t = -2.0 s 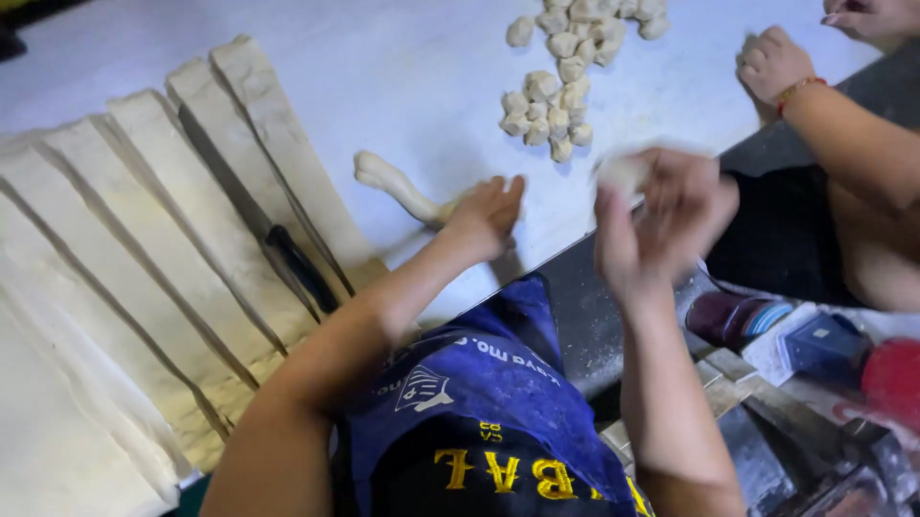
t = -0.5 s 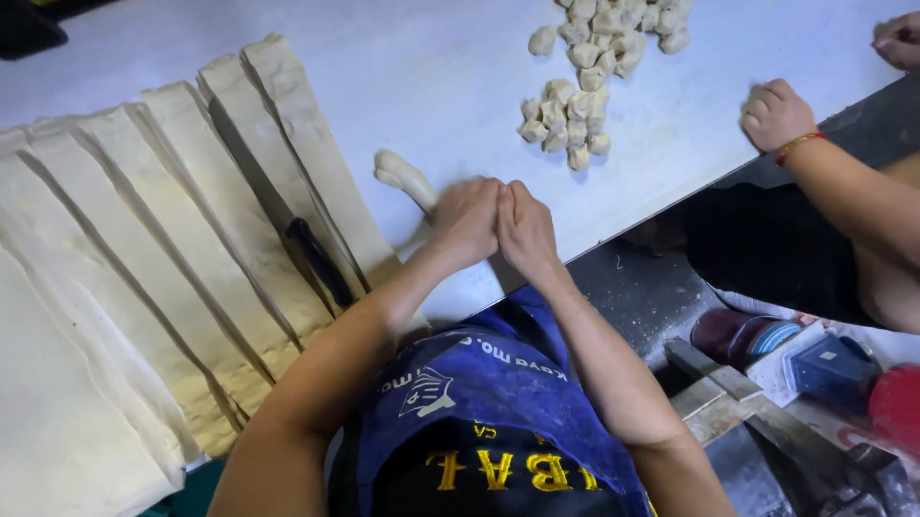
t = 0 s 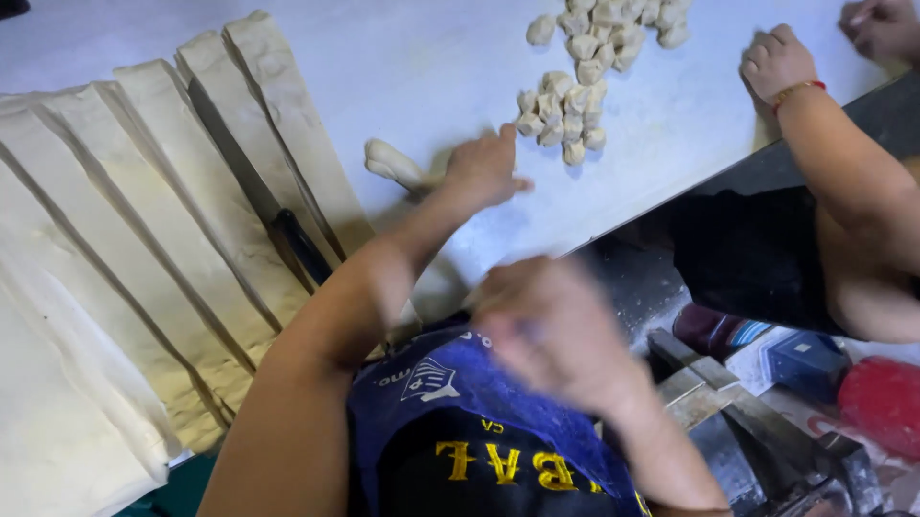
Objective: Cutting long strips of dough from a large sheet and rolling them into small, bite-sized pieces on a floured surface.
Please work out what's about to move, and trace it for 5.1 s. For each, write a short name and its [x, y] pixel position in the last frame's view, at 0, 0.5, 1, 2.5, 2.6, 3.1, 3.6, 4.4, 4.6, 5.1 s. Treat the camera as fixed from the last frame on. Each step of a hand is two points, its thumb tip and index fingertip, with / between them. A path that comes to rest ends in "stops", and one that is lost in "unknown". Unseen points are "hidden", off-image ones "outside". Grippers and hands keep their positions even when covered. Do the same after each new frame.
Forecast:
short dough rope: [410, 174] [416, 180] [445, 185] [433, 184] [433, 187] [431, 168] [462, 192] [474, 162] [480, 189] [487, 196]
left hand: [524, 186]/[510, 153] [478, 208]/[479, 184] [531, 168]/[518, 163] [477, 195]/[479, 177] [475, 203]/[478, 169] [506, 161]/[496, 156] [462, 211]/[464, 171] [463, 182]/[464, 159] [472, 201]/[475, 178] [478, 165]/[470, 172]
right hand: [495, 316]/[504, 304] [488, 170]/[485, 184] [497, 294]/[498, 307] [515, 158]/[512, 160] [492, 167]/[488, 181] [479, 309]/[463, 300] [483, 165]/[480, 182] [563, 151]/[569, 129] [503, 165]/[495, 173] [482, 243]/[475, 246]

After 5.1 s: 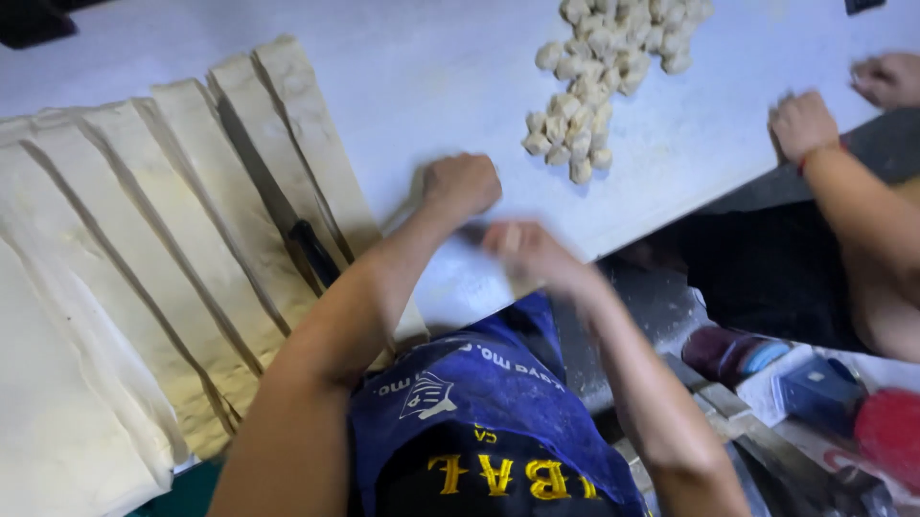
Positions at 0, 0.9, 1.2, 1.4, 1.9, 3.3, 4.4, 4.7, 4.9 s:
short dough rope: [493, 205] [506, 218] [490, 162] [483, 136] [512, 189] [517, 221] hidden hidden [478, 106]
small dough piece: hidden hidden [527, 187] [496, 264] hidden hidden hidden hidden hidden
left hand: [485, 175]/[477, 181] [505, 221]/[510, 189] [499, 194]/[492, 197] [491, 131]/[475, 149] [507, 200]/[513, 174] [511, 237]/[513, 217] [533, 191]/[517, 193] [512, 115]/[494, 130] [524, 85]/[468, 119]
right hand: [486, 250]/[479, 253] [520, 177]/[518, 194] [514, 185]/[509, 198] [488, 249]/[483, 245] [539, 163]/[525, 179] [543, 193]/[529, 211] [528, 154]/[535, 170] [550, 190]/[536, 206] [604, 274]/[602, 263]

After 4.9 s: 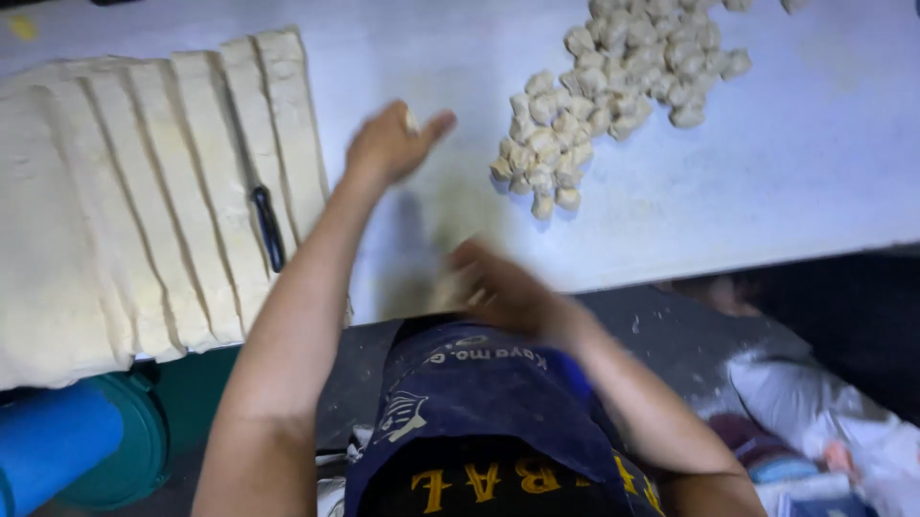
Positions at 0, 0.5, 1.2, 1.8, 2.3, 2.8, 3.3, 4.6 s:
knife with blue and black handle: [254, 180] [254, 180] [254, 180] [254, 180] [252, 182] [99, 247] [50, 250] [50, 250]
long dough strip: [302, 165] [302, 165] [302, 165] [302, 165] [302, 165] [302, 165] [323, 180] [369, 295]
handful of small dough pieces: [540, 164] [540, 164] [540, 164] [635, 108] hidden hidden hidden hidden
left hand: [448, 113]/[412, 133] [426, 217]/[492, 232] [443, 236]/[443, 222] [603, 184]/[605, 90] [285, 239]/[245, 240] [100, 324]/[72, 315] [136, 264]/[103, 251] [80, 368]/[166, 233]
right hand: [445, 309]/[449, 298] [458, 223]/[460, 222] [539, 226]/[558, 186] [641, 137]/[655, 85] [382, 259]/[360, 255] [304, 147]/[280, 136] [265, 78]/[244, 53] [401, 383]/[398, 335]

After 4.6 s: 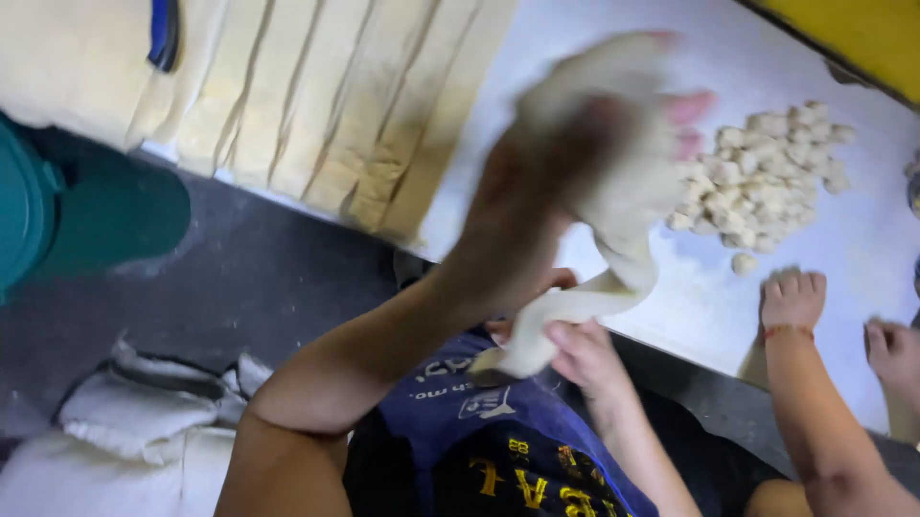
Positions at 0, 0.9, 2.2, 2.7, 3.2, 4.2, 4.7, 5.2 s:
long dough strip: [625, 230] [588, 199] [571, 193] [556, 188] [470, 153] [430, 169] [428, 185] [431, 192]
left hand: [595, 121]/[648, 54] [575, 114]/[572, 68] [584, 113]/[571, 87] [654, 233]/[599, 235] [561, 208]/[568, 177] [504, 269]/[517, 237] [544, 197]/[541, 161] [537, 280]/[546, 261]
right hand: [580, 325]/[563, 282] [575, 146]/[582, 122] [562, 223]/[603, 191] [658, 256]/[651, 254] [560, 222]/[564, 196] [516, 273]/[533, 245] [565, 187]/[582, 160] [568, 295]/[575, 268]

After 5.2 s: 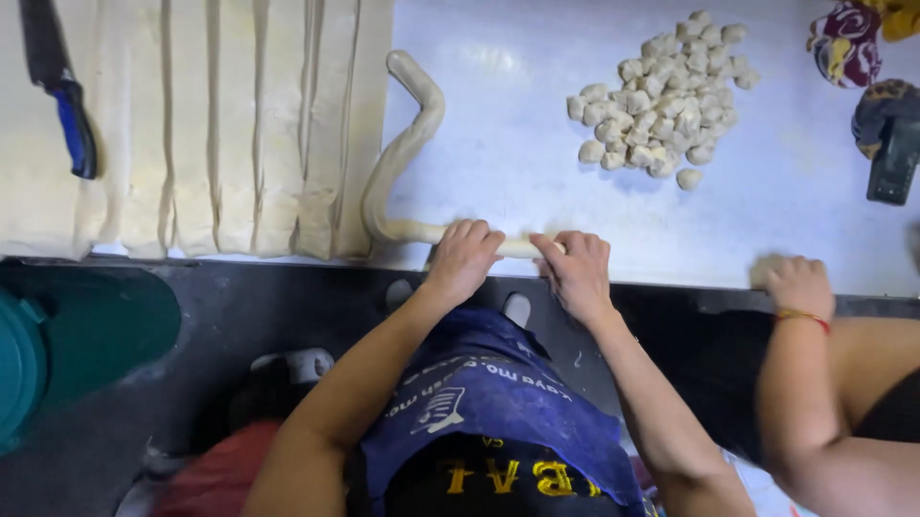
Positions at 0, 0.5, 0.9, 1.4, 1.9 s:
long dough strip: [378, 208] [380, 207] [379, 196] [385, 189] [381, 201]
left hand: [500, 257]/[502, 237] [509, 165]/[505, 131] [537, 252]/[535, 224] [542, 239]/[549, 206] [536, 241]/[536, 203]
right hand: [532, 261]/[530, 234] [533, 164]/[541, 141] [543, 258]/[550, 230] [542, 244]/[547, 218] [565, 243]/[568, 211]

